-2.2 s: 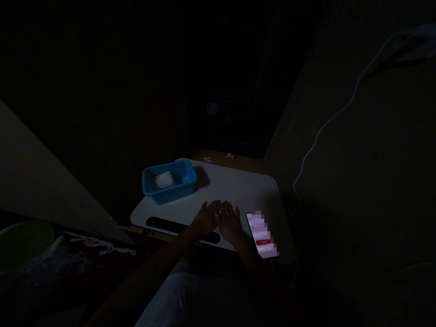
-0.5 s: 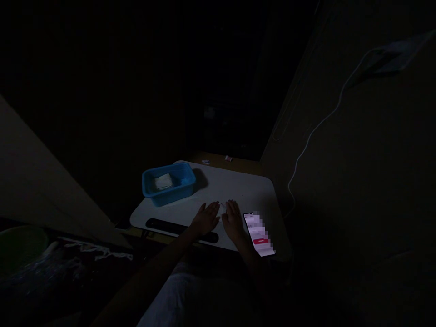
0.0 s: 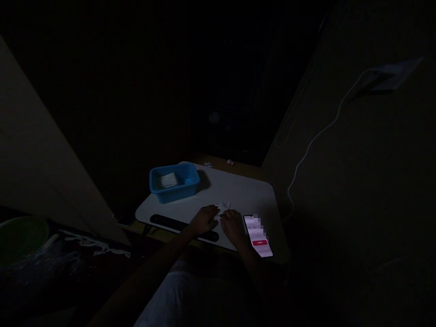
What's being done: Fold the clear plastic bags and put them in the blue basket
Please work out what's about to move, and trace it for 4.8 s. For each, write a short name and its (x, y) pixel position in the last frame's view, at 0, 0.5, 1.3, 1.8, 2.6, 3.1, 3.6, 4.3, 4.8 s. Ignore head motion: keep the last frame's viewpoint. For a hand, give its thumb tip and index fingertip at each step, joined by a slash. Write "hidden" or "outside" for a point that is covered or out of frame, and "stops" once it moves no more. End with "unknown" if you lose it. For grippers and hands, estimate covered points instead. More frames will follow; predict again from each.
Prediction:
left hand: (216, 222)/(220, 211) (214, 207)/(216, 207) (219, 220)/(223, 209) (218, 216)/(223, 209) (215, 209)/(217, 206) (214, 217)/(219, 207) stops

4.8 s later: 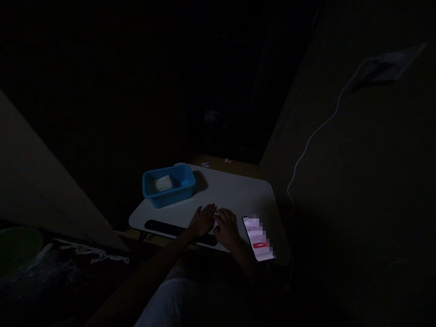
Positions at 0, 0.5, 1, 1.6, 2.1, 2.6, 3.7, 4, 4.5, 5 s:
left hand: (212, 219)/(217, 209) (210, 225)/(214, 211) (210, 205)/(209, 207) (211, 220)/(216, 208) (211, 221)/(216, 208) (213, 218)/(209, 213) (211, 223)/(215, 211) (211, 221)/(214, 208) (206, 230)/(213, 217) (206, 214)/(209, 204)
right hand: (216, 227)/(212, 215) (217, 220)/(214, 219) (221, 210)/(220, 201) (212, 219)/(214, 207) (211, 219)/(213, 208) (218, 218)/(218, 207) (212, 220)/(214, 209) (214, 220)/(218, 208) (218, 227)/(214, 216) (219, 225)/(215, 217)

